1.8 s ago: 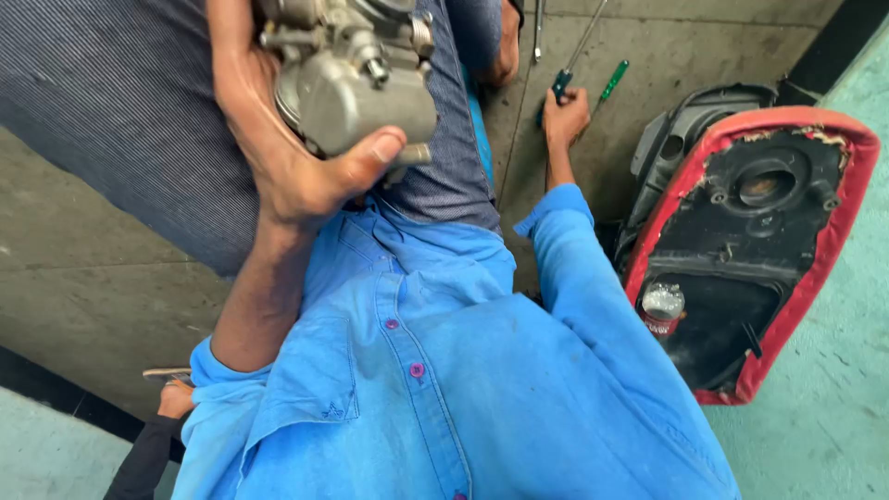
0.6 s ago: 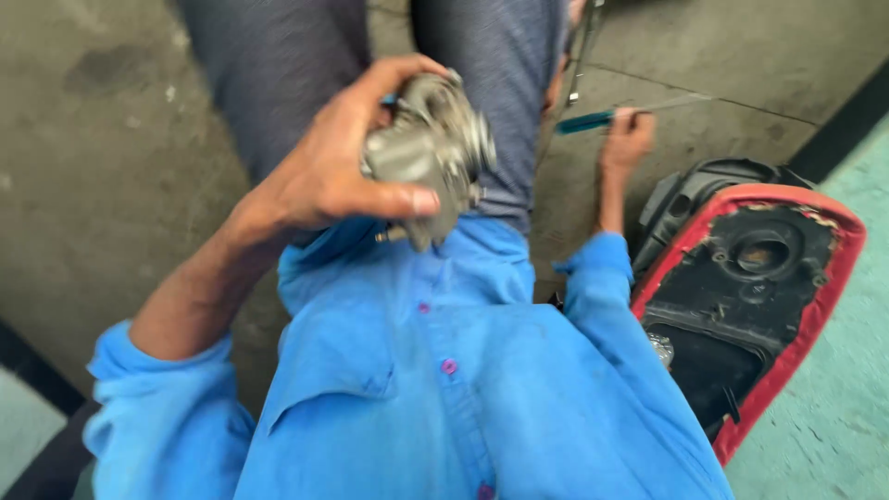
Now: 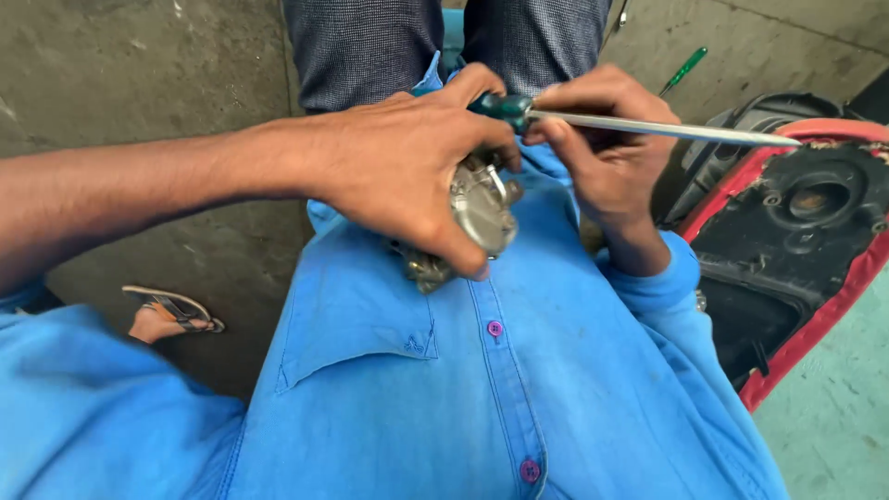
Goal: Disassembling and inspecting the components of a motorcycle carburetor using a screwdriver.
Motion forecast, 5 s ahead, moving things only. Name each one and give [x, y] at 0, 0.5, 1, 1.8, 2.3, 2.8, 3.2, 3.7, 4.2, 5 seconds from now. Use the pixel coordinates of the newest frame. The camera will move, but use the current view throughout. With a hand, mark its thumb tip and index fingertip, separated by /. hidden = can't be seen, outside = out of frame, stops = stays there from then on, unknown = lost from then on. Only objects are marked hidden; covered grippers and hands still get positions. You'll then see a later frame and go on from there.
silver metal carburetor: [465, 219] [433, 261] [435, 264] [432, 252] [439, 212] [443, 210] [433, 203] [461, 170] [439, 209] [439, 209]
large teal-handled screwdriver: [576, 119] [548, 176] [527, 174] [528, 182] [558, 129] [654, 140] [736, 149] [706, 164] [613, 162] outside
left hand: [471, 269]/[502, 172] [467, 294]/[464, 213] [468, 288]/[460, 212] [469, 270]/[435, 256] [460, 231]/[464, 183] [456, 234]/[454, 172] [445, 238]/[412, 167] [477, 218]/[472, 131] [433, 252]/[402, 180] [257, 253]/[285, 208]
right hand: [538, 118]/[554, 104] [539, 177]/[519, 149] [516, 158]/[524, 135] [538, 164]/[540, 147] [599, 131]/[584, 109] unknown

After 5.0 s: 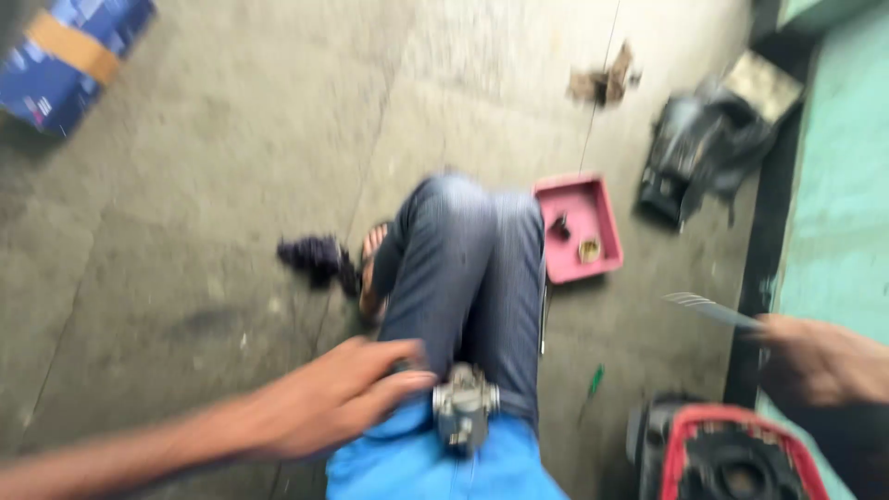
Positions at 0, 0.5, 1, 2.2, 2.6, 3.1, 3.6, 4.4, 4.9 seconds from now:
silver metal carburetor: [465, 407] [465, 407] [465, 407] [465, 407] [495, 389] [504, 387] [496, 362] [496, 292] [488, 287]
large teal-handled screwdriver: [757, 325] [614, 352] [580, 353] [605, 342] [558, 384] [550, 377] [545, 354] [548, 294] [614, 403]
left hand: [436, 392]/[429, 388] [574, 385]/[577, 345] [558, 381]/[559, 344] [608, 373]/[590, 320] [493, 457]/[501, 332] [490, 456]/[505, 354] [501, 425]/[500, 331] [519, 344]/[485, 270] [519, 332]/[481, 260]
right hand: [768, 350]/[763, 338] [745, 352]/[725, 330] [704, 368]/[657, 344] [535, 373]/[577, 324] [499, 433]/[533, 392] [493, 415]/[530, 388] [510, 383]/[521, 361] [532, 313]/[537, 283] [642, 429]/[655, 415]

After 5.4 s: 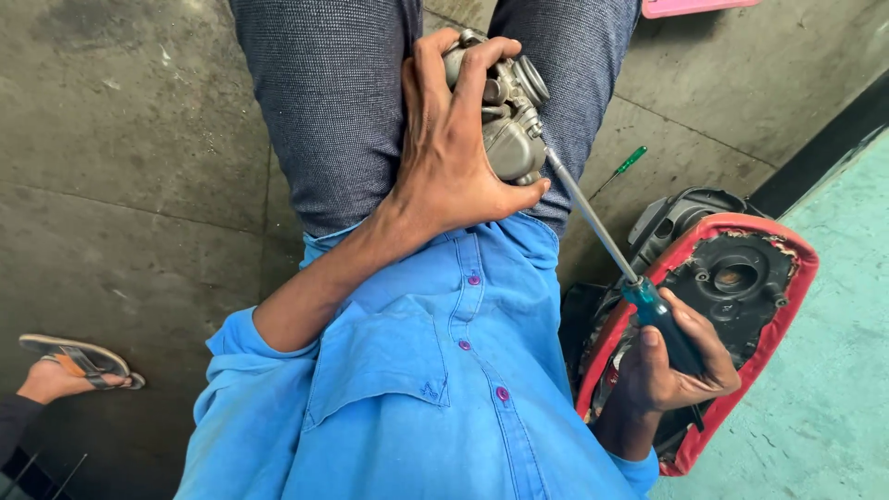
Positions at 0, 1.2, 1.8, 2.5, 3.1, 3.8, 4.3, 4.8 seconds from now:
silver metal carburetor: [503, 111] [501, 104] [522, 97] [518, 88] [524, 99] [526, 101] [521, 104] [528, 112]
large teal-handled screwdriver: [628, 274] [604, 270] [621, 249] [617, 230] [626, 243] [617, 251] [614, 246] [624, 247]
left hand: [537, 173]/[511, 46] [533, 166]/[508, 44] [548, 172]/[531, 27] [539, 160]/[527, 15] [545, 165]/[536, 21] [546, 169]/[540, 28] [544, 168]/[538, 31] [546, 173]/[542, 37]
right hand: [650, 324]/[678, 313] [613, 316]/[642, 315] [638, 322]/[689, 315] [644, 309]/[688, 288] [658, 323]/[735, 300] [634, 314]/[681, 298] [647, 321]/[677, 308] [685, 331]/[697, 304]

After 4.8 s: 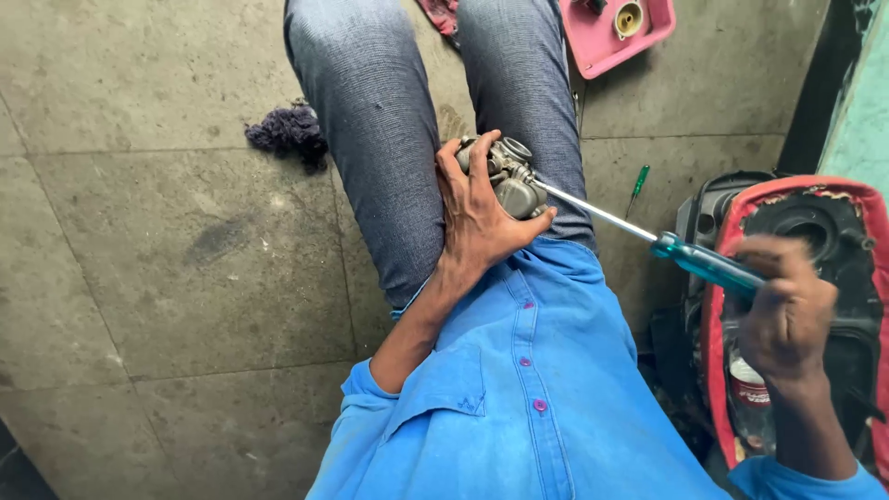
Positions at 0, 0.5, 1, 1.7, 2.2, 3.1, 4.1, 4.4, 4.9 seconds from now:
right hand: [747, 284]/[748, 257] [746, 259]/[740, 231] [698, 290]/[727, 244] [718, 288]/[757, 261] [713, 285]/[726, 256] [699, 280]/[704, 241] [756, 283]/[748, 276] [733, 289]/[763, 277] [692, 276]/[675, 246]

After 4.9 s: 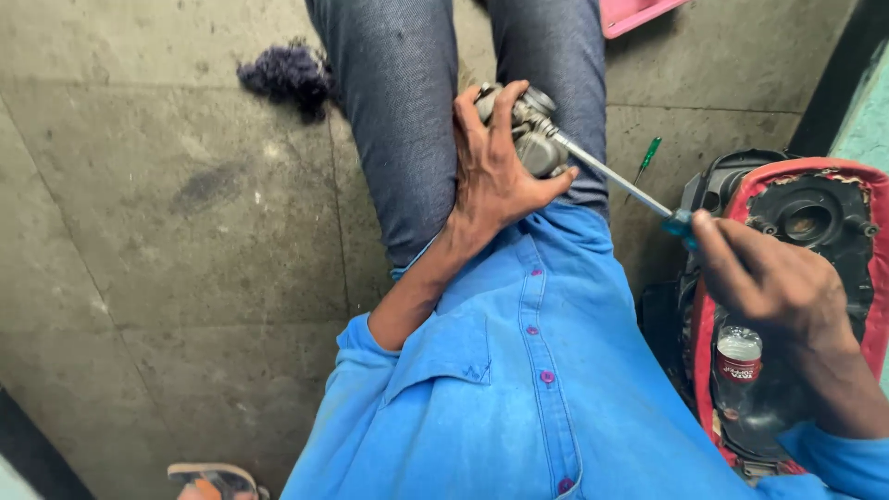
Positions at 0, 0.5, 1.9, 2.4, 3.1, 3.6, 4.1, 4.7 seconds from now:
large teal-handled screwdriver: [667, 214] [672, 204] [677, 205] [667, 217] [665, 204] [655, 200] [650, 198] [730, 59]
left hand: [566, 168]/[520, 82] [566, 170]/[519, 84] [559, 169]/[507, 88] [559, 172]/[505, 90] [558, 162]/[506, 88] [555, 164]/[503, 92] [550, 162]/[499, 90] [565, 159]/[520, 65]
right hand: [707, 249]/[695, 217] [720, 252]/[729, 228] [776, 254]/[775, 223] [736, 266]/[745, 233] [698, 235]/[688, 199] [700, 226]/[665, 194] [660, 231]/[658, 183] [695, 63]/[712, 54]

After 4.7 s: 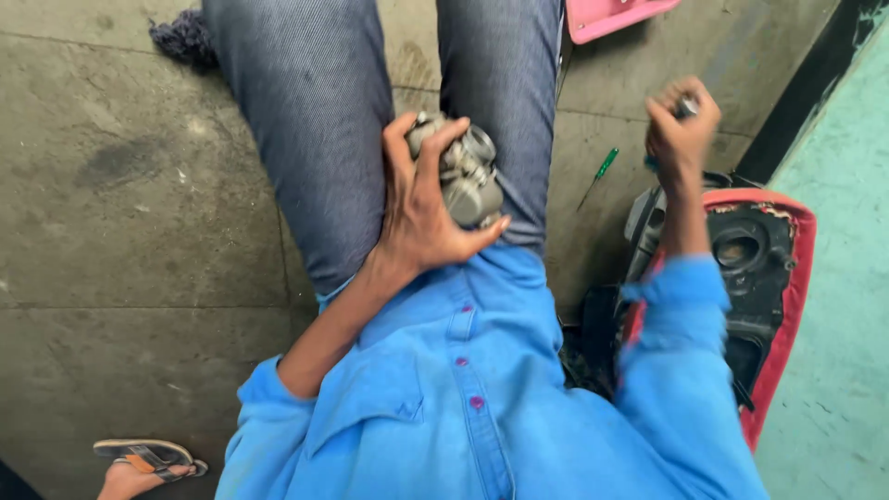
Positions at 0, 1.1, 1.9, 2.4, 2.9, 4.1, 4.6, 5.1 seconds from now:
silver metal carburetor: [461, 171] [461, 160] [466, 149] [470, 93] [439, 115] [464, 162] [471, 162] [461, 159]
large teal-handled screwdriver: [688, 107] hidden hidden [759, 162] [762, 381] [650, 296] [652, 271] [631, 215]
small metal spanner: hidden hidden hidden [700, 165] [655, 386] hidden hidden hidden
left hand: [502, 218]/[458, 122] [509, 219]/[463, 111] [510, 201]/[462, 95] [489, 155]/[426, 34] [428, 120]/[412, 41] [509, 232]/[403, 94] [530, 229]/[404, 99] [529, 224]/[393, 104]
right hand: [654, 104]/[671, 97] [587, 26]/[598, 21] unknown

